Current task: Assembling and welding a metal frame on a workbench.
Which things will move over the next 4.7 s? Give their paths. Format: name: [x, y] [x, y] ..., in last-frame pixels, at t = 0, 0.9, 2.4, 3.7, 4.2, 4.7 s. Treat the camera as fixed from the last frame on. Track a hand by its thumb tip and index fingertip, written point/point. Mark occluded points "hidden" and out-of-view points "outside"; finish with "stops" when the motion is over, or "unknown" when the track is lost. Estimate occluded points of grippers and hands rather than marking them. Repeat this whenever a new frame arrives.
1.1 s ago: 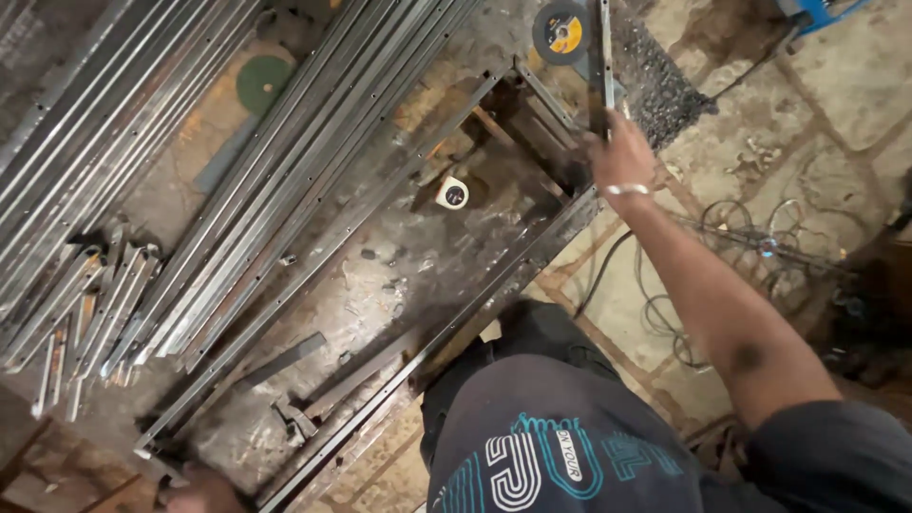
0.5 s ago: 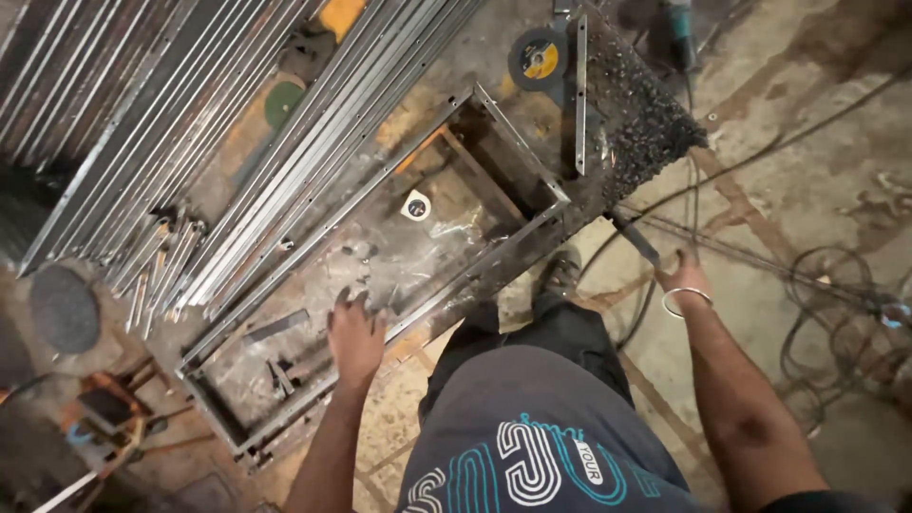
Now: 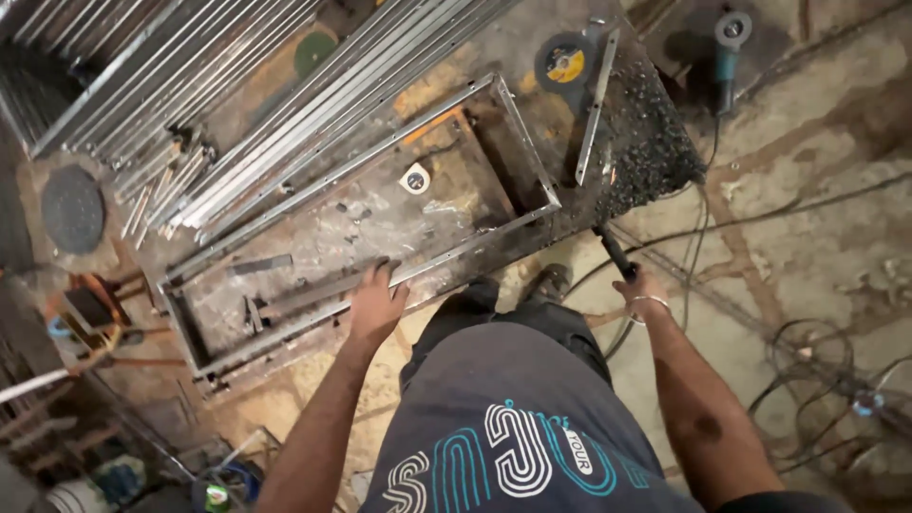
rectangular metal frame: [359, 235] [338, 251] [356, 245] [382, 216] [374, 219] [364, 216]
black welding torch: [618, 256] [652, 323] [549, 75] hidden hidden hidden
left hand: [407, 282]/[395, 260] [438, 256]/[429, 252] [297, 209]/[279, 206] [319, 194]/[308, 194] stops
right hand: [613, 283]/[630, 266] [652, 363]/[663, 355] [538, 127]/[565, 112] unknown

